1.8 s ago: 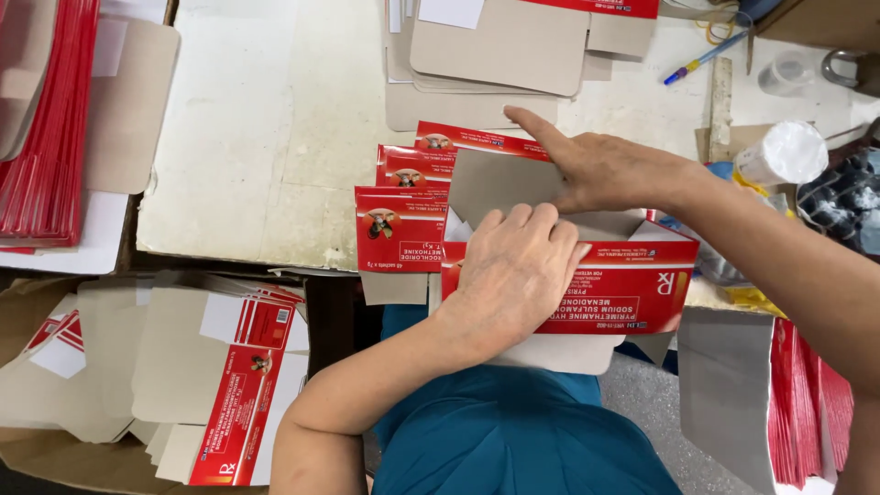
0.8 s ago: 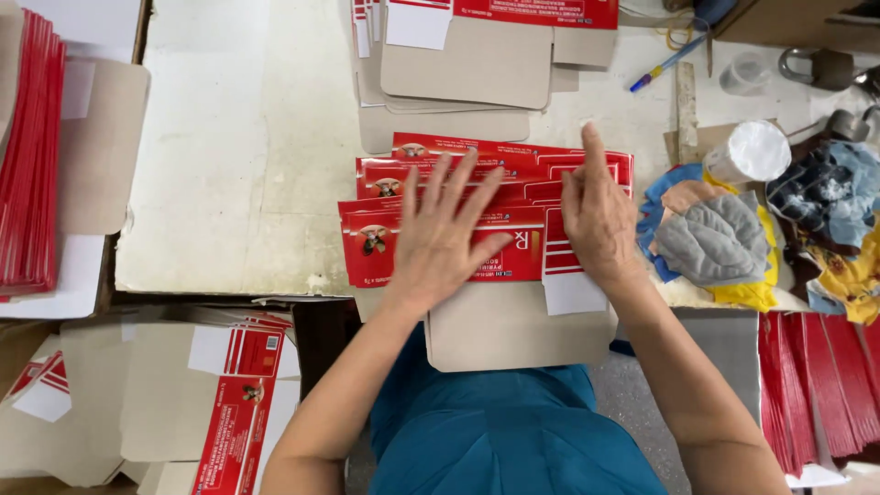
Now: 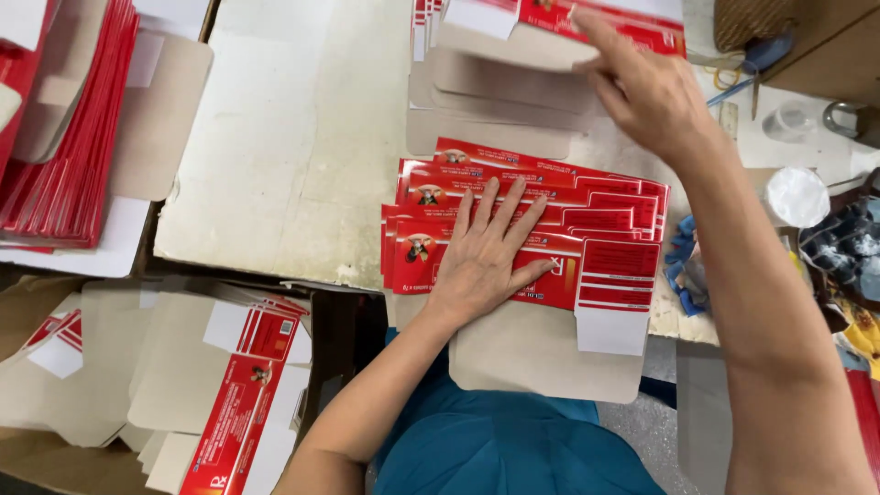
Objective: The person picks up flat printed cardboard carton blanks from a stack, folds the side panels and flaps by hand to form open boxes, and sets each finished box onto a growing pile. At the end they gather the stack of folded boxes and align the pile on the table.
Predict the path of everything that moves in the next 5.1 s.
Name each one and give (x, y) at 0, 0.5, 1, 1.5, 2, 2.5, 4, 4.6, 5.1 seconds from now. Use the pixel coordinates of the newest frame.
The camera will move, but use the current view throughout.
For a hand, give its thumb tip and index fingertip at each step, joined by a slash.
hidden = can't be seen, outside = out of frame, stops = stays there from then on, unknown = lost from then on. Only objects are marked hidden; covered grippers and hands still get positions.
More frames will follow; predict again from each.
red and white printed carton: (564, 22) (567, 236) (652, 277) (521, 273) (525, 260) (553, 273) (549, 269) (553, 276) (567, 294)
left hand: (554, 270)/(544, 198) (520, 233)/(501, 171) (506, 220)/(486, 165) (392, 204)/(437, 178) (442, 224)/(446, 181) (514, 281)/(468, 205) (517, 273)/(460, 233) (544, 248)/(592, 197) (595, 284)/(564, 264)
right hand: (591, 76)/(589, 18) (688, 211)/(776, 152) (827, 250)/outside (610, 241)/(715, 179) (595, 248)/(679, 192) (754, 214)/(764, 185) (504, 214)/(463, 188) (670, 256)/(823, 237) (624, 290)/(657, 177)

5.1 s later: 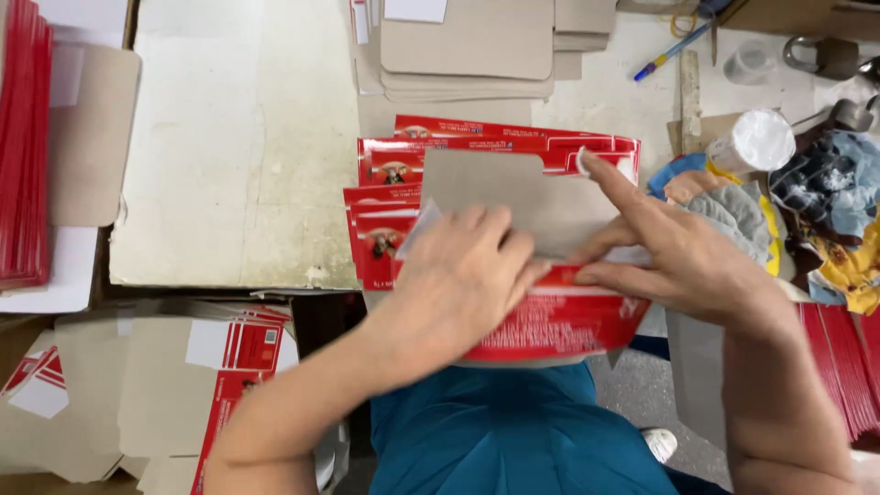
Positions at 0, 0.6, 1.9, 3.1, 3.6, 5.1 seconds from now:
red and white printed carton: (525, 282) (551, 288) (492, 253) hidden hidden hidden
red and white printed carton: (488, 28) (488, 28) outside (602, 255) (493, 247) (515, 244)
left hand: (549, 270)/(516, 252) (568, 265)/(545, 254) (524, 240)/(508, 170) (480, 200)/(462, 148) (333, 193)/(388, 164) (485, 260)/(424, 186)
right hand: (588, 267)/(606, 146) (568, 219)/(544, 116) (536, 40)/outside (786, 195)/(869, 112) (571, 212)/(650, 120) (678, 184)/(671, 159)

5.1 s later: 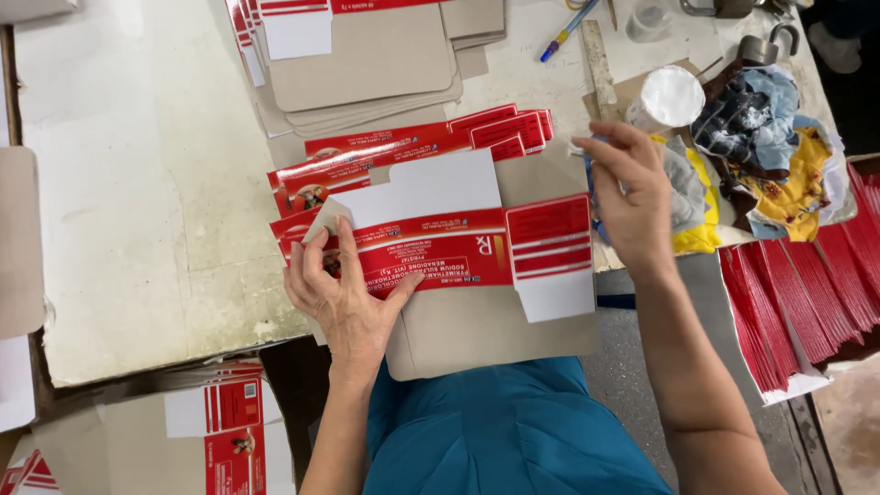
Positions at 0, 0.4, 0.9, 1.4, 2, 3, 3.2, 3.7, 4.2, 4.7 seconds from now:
red and white printed carton: (451, 258) (454, 261) (464, 258) (447, 284) (467, 298) (481, 301) (488, 305) (429, 283) (436, 288) (436, 288)
left hand: (426, 280)/(342, 224) (425, 281)/(342, 227) (426, 274)/(352, 255) (426, 255)/(434, 210) (474, 310)/(446, 307) (480, 277)/(455, 274) (486, 289)/(465, 280) (442, 278)/(403, 204) (473, 270)/(434, 196) (465, 262)/(428, 196)
right hand: (592, 169)/(578, 148) (602, 180)/(567, 164) (379, 238)/(331, 212) (554, 219)/(660, 159) (510, 303)/(476, 193) (546, 203)/(521, 128) (559, 209)/(525, 131) (501, 186)/(494, 135) (388, 106)/(368, 1) (389, 87)/(370, 11)

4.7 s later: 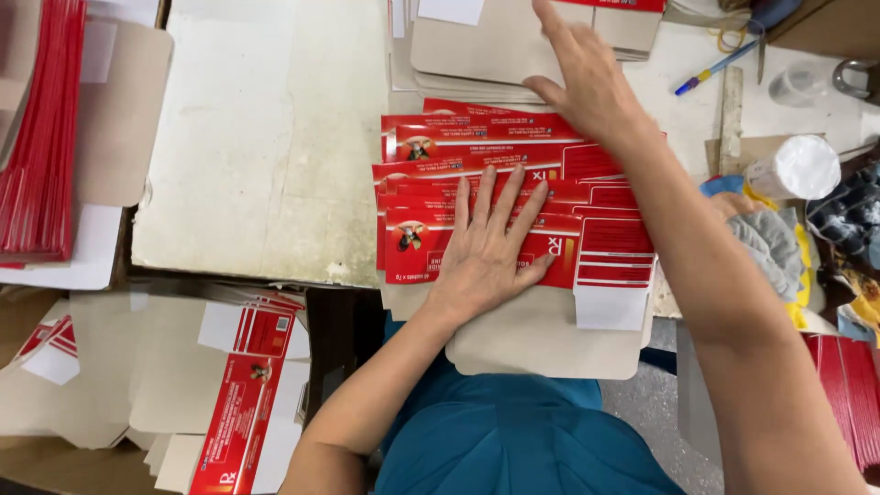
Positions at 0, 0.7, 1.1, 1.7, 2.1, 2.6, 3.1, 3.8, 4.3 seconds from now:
red and white printed carton: (523, 28) (548, 158) (544, 237) (659, 277) (588, 261) (520, 239) (528, 246) stops
left hand: (550, 259)/(541, 185) (541, 254)/(519, 200) (509, 238)/(494, 182) (492, 195)/(492, 148) (445, 190)/(468, 145) (414, 194)/(413, 158) (497, 258)/(433, 185) (500, 255)/(442, 184) (498, 258)/(442, 187)
right hand: (531, 74)/outside (590, 257)/(526, 202) (692, 200)/(798, 138) (822, 214)/(860, 169) (731, 206)/(791, 137) (579, 217)/(671, 139) (614, 207)/(712, 134) (778, 181)/(799, 152) (721, 204)/(689, 176)

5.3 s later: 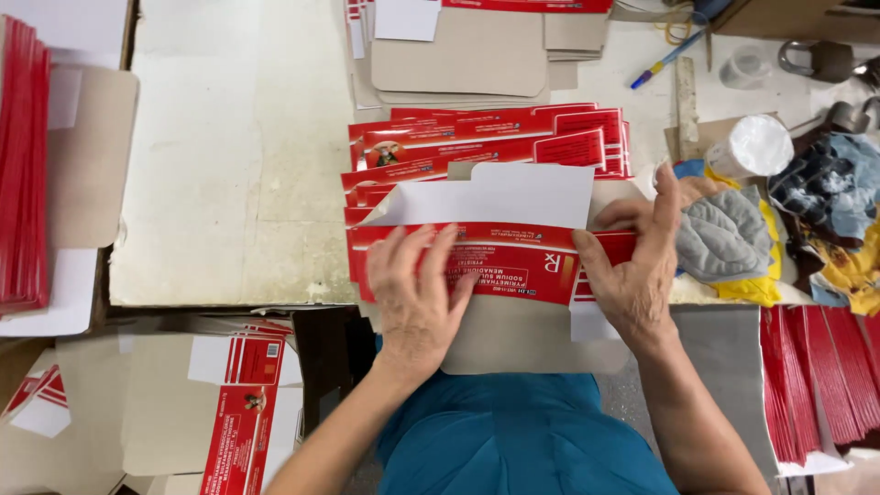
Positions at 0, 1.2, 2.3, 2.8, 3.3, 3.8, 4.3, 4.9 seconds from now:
red and white printed carton: (506, 261) (556, 290) (522, 294) (534, 283) (526, 290) (540, 298) (538, 301) hidden
stack of folded red cartons: (488, 199) (488, 199) (488, 199) (505, 223) (508, 248) (523, 278) (519, 280) (520, 127)
left hand: (478, 268)/(441, 224) (578, 281)/(557, 273) (517, 253)/(492, 180) (532, 267)/(499, 174) (506, 275)/(495, 136) (500, 289)/(491, 211) (502, 292)/(490, 218) (516, 169)/(480, 118)
right hand: (580, 234)/(670, 175) (539, 232)/(505, 151) (575, 207)/(597, 149) (515, 135)/(548, 62) (533, 181)/(541, 112) (583, 303)/(551, 179) (583, 294)/(549, 183) (566, 172)/outside

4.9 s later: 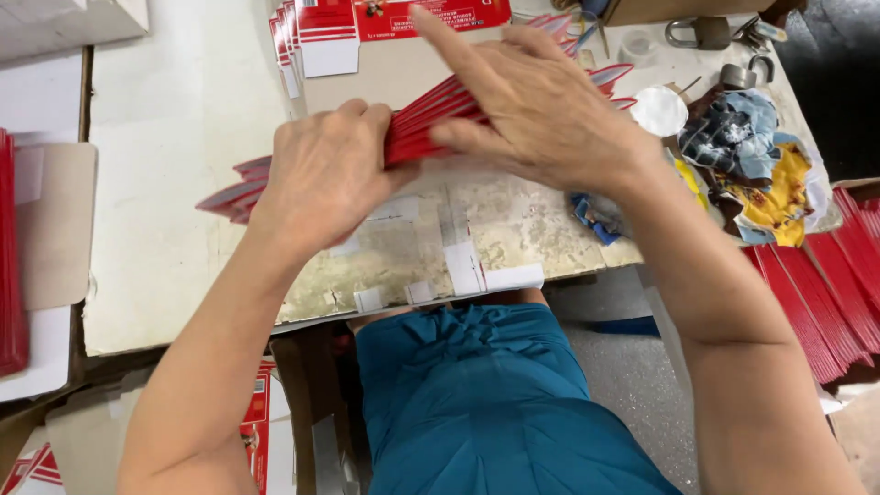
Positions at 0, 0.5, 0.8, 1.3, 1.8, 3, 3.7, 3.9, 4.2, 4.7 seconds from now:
stack of folded red cartons: (419, 138) (419, 187) (405, 165) (398, 145) (409, 148) (426, 181) (454, 218) (430, 214) (410, 208) (422, 190)
left hand: (415, 172)/(375, 135) (410, 210)/(389, 184) (374, 242)/(335, 116) (406, 197)/(390, 103) (326, 230)/(267, 114) (361, 262)/(311, 220) (410, 303)/(350, 263) (367, 318)/(321, 267) (322, 300)/(285, 256) (338, 299)/(233, 169)
right hand: (441, 161)/(422, 12) (432, 220)/(399, 92) (531, 201)/(498, 35) (456, 207)/(434, 12) (523, 175)/(509, 1) (530, 179)/(520, 22) (512, 174)/(486, 138) (530, 153)/(494, 91) (544, 190)/(523, 65) (542, 215)/(536, 54)

